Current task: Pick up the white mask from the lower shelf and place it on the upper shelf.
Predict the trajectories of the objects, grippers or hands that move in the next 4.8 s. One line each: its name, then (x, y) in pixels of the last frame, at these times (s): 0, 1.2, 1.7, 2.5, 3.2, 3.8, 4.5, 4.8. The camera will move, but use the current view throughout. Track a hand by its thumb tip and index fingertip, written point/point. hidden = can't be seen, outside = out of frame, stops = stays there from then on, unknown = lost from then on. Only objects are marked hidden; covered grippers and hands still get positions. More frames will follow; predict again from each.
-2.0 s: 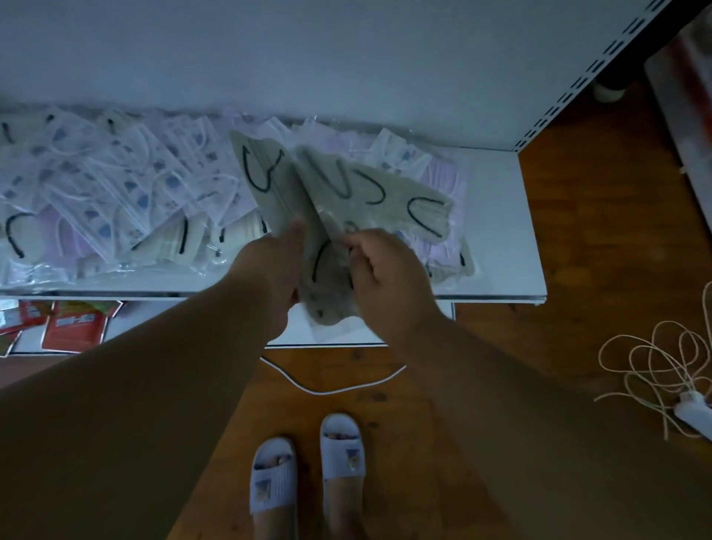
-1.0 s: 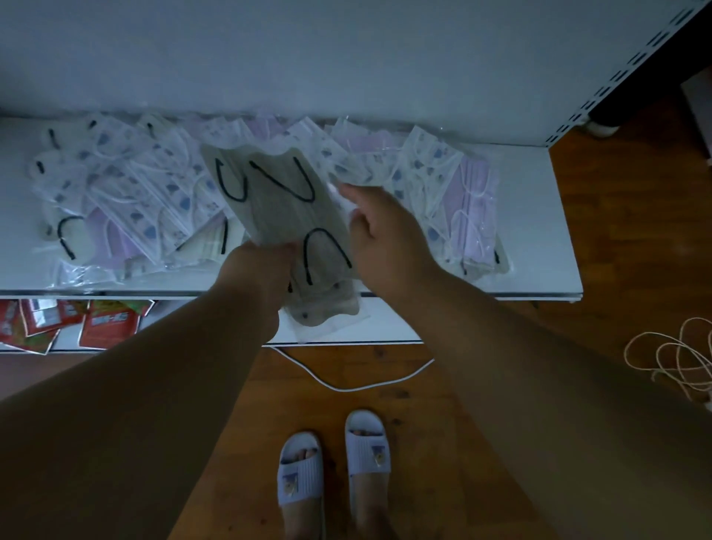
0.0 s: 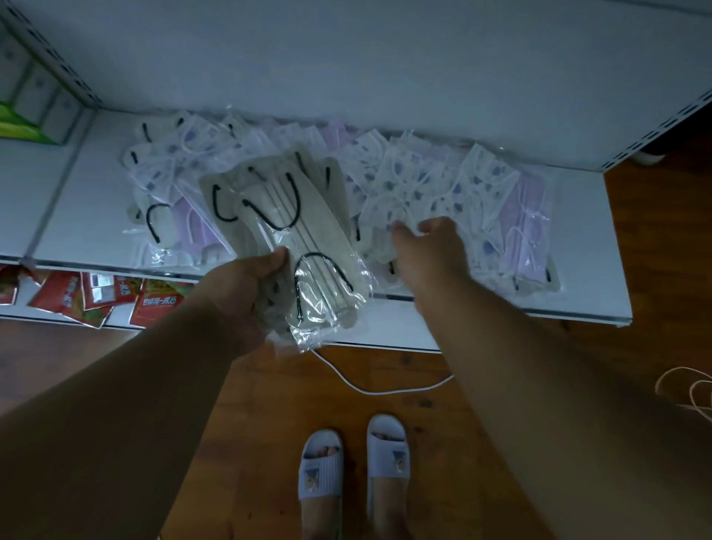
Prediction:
bunch of grey-white masks with black loops: (295, 245) outside hidden hidden hidden hidden hidden hidden
left hand: (291, 252)/(291, 263) outside unknown
right hand: (389, 217)/(409, 227) outside unknown

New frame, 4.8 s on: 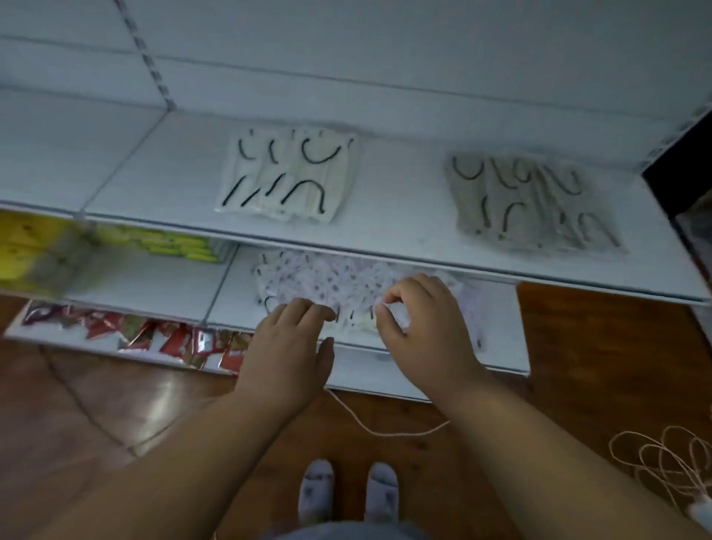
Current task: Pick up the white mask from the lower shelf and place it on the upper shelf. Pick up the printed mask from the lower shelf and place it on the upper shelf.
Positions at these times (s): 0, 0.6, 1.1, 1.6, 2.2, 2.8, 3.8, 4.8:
bunch of blue-printed white masks: (306, 278) (306, 278) (306, 278) (306, 290) (281, 307) (261, 311) (277, 307) (300, 300)
left hand: (325, 348)/(329, 323) (229, 362)/(237, 340) (264, 355)/(268, 342) (287, 323)/(289, 325) (269, 321)/(275, 317) (250, 317)/(247, 316) (264, 300)/(271, 305) (297, 299)/(299, 308)
right hand: (384, 305)/(389, 308) (268, 351)/(274, 342) (305, 330)/(301, 318) (307, 318)/(304, 310) (317, 317)/(318, 303) (281, 305)/(271, 297) (278, 311)/(286, 320) (312, 319)/(303, 301)

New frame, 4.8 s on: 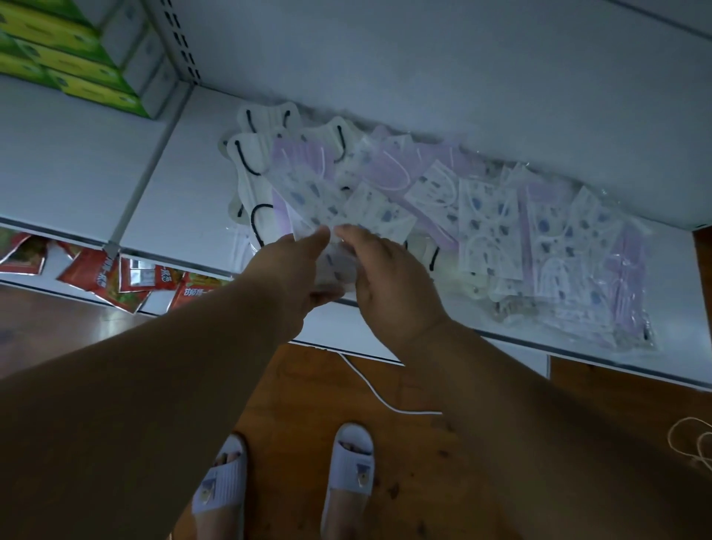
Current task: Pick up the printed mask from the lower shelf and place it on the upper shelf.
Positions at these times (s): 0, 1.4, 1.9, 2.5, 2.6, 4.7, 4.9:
bunch of blue-printed white masks: (323, 223) (391, 222) (411, 385) outside hidden hidden hidden
left hand: (330, 224)/(328, 243) (394, 247)/(387, 242) (385, 390)/(390, 398) outside unknown
right hand: (361, 272)/(342, 229) (436, 275)/(422, 256) (430, 405)/(423, 386) outside unknown

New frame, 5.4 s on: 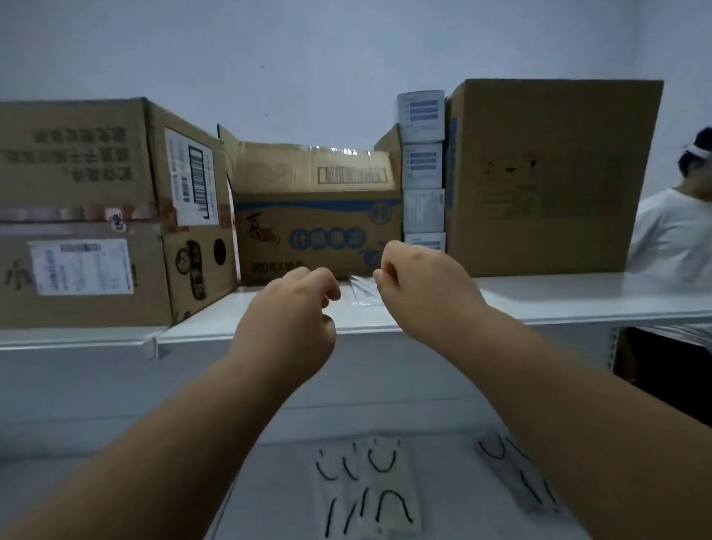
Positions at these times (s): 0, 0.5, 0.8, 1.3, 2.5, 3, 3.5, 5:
left hand: (328, 308)/(343, 289) outside outside outside outside outside outside outside
right hand: (378, 264)/(390, 276) (463, 529)/outside outside outside outside outside outside outside

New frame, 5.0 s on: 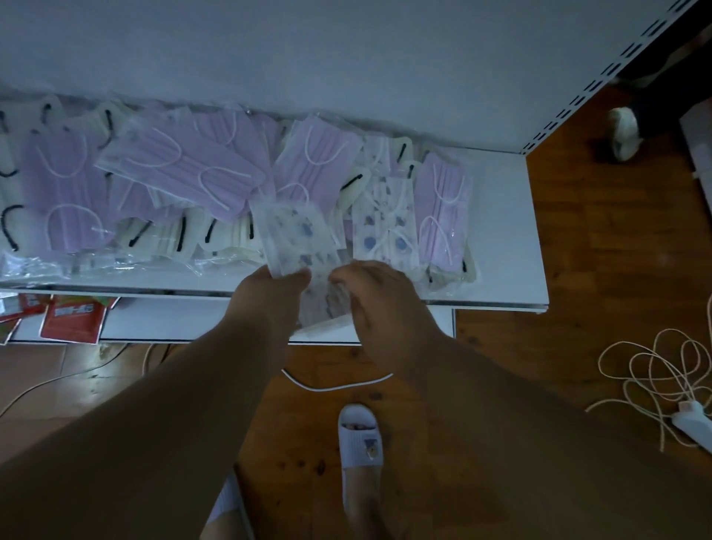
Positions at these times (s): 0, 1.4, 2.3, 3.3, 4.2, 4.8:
bunch of blue-printed white masks: (303, 256) (230, 301) outside hidden hidden hidden
left hand: (310, 259)/(305, 267) (222, 320)/(223, 304) unknown
right hand: (357, 298)/(334, 278) (253, 302)/(273, 292) outside unknown

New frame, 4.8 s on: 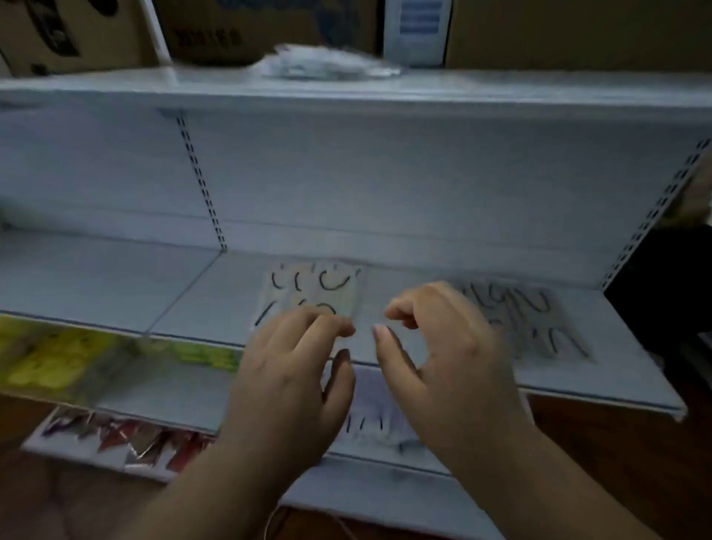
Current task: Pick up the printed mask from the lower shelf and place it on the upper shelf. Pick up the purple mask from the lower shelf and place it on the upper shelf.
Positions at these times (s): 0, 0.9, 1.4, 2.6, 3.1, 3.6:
bunch of purple masks: (473, 422) (473, 422) (479, 417) (348, 428) (361, 431) (362, 423)
left hand: (344, 354)/(347, 334) (437, 501)/(439, 484) (450, 474)/(447, 461) (353, 431)/(350, 431) (361, 441)/(359, 438) (363, 432)/(362, 426)
right hand: (380, 325)/(385, 321) (456, 469)/(452, 452) (467, 457)/(470, 444) (393, 428)/(406, 419) (404, 417)/(401, 419) (419, 412)/(425, 404)

